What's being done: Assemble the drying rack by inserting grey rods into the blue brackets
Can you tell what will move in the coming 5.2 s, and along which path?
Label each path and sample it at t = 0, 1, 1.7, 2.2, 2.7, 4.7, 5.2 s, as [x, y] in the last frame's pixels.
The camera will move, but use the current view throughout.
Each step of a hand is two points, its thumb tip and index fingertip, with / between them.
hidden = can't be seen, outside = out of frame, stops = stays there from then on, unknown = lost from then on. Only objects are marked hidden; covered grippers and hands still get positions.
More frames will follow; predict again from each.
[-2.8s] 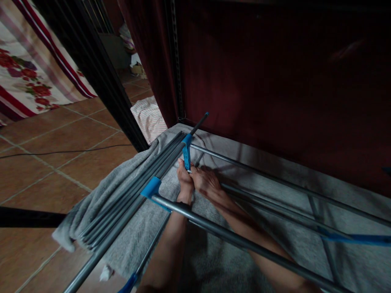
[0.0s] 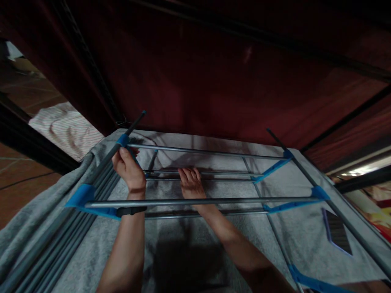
left hand: [121, 149]/[132, 150] [132, 151]/[134, 148] [133, 153]/[135, 149] [133, 153]/[135, 150] [133, 153]/[133, 150] [163, 174]/[165, 175] [162, 175]/[164, 175]
right hand: [181, 182]/[178, 170] [173, 156]/[171, 150] [172, 156]/[170, 152] [171, 156]/[170, 153] [189, 158]/[187, 152] unknown

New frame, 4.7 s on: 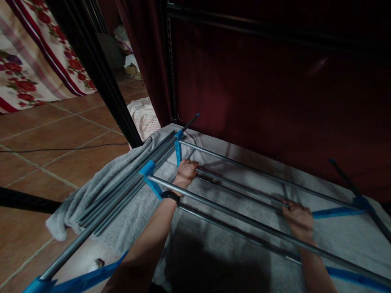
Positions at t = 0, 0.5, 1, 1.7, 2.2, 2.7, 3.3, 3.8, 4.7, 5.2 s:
grey drying rack frame with blue brackets: [235, 214] [236, 213] [236, 214] [235, 214] [234, 214] [234, 214] [235, 214] [238, 213] [243, 216] [241, 212]
left hand: [197, 170]/[197, 172] [196, 171]/[197, 171] [196, 162]/[202, 154] [202, 144]/[200, 147] [201, 143]/[199, 146] [201, 143]/[199, 146] [201, 144]/[200, 146] [189, 152]/[184, 146] [181, 139]/[181, 135] [180, 139]/[182, 139]

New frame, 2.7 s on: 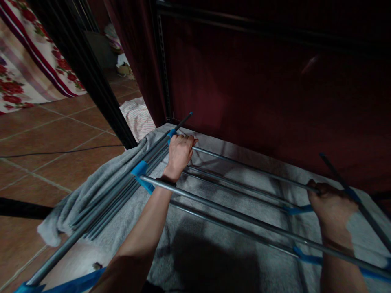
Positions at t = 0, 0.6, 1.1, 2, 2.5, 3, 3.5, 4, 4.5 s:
grey drying rack frame with blue brackets: [229, 212] [230, 211] [234, 211] [238, 213] [236, 209] [241, 209] [243, 208] [244, 206] [243, 204]
left hand: [196, 142]/[193, 145] [196, 143]/[194, 145] [184, 151]/[179, 146] [174, 138]/[175, 135] [174, 139]/[176, 139] [174, 143]/[176, 137] [178, 147]/[174, 137] [179, 158]/[172, 144] [181, 160]/[170, 144]
right hand: [310, 185]/[319, 189] [310, 184]/[317, 188] [310, 183]/[313, 189] [309, 183]/[314, 188] [310, 184]/[315, 189] [312, 189]/[312, 184] [311, 189]/[309, 184] [310, 190]/[309, 183] [309, 189]/[305, 184]

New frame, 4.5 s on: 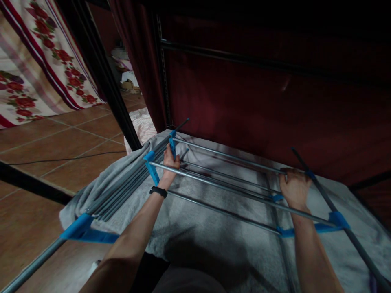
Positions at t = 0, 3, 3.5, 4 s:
left hand: [179, 157]/[170, 144] [183, 175]/[182, 173] [187, 192]/[186, 195] [184, 194]/[189, 189]
right hand: [282, 175]/[281, 172] [253, 206]/[252, 201] unknown

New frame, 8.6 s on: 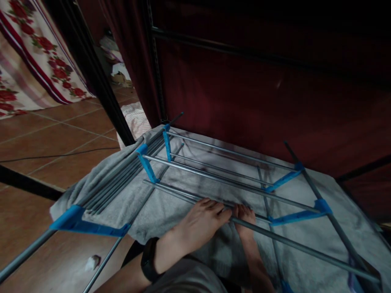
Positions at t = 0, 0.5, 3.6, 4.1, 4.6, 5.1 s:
grey metal rod: [226, 216] [205, 206] [209, 214] [208, 213] [207, 211] [206, 209]
left hand: [223, 221]/[229, 218] [202, 212]/[211, 207] [186, 210]/[193, 210] [186, 210]/[193, 207] [186, 207]/[188, 206] [187, 207]/[190, 202]
right hand: [237, 210]/[234, 211] [238, 209]/[236, 205] [257, 249]/[255, 233] unknown

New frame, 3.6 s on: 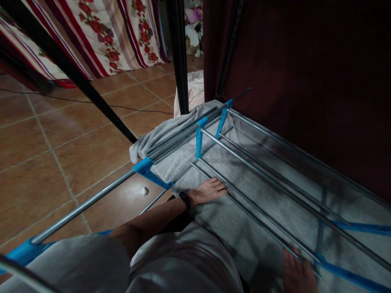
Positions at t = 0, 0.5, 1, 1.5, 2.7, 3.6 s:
grey drying rack frame with blue brackets: [263, 177] [267, 180] [274, 184] stops
grey metal rod: [241, 207] [241, 206] [239, 203] [239, 200] [235, 199] [237, 205]
left hand: [220, 192]/[226, 195] [220, 192]/[227, 192] [220, 189]/[221, 189] [221, 189]/[224, 186] [216, 187]/[216, 186] [215, 189]/[215, 187]

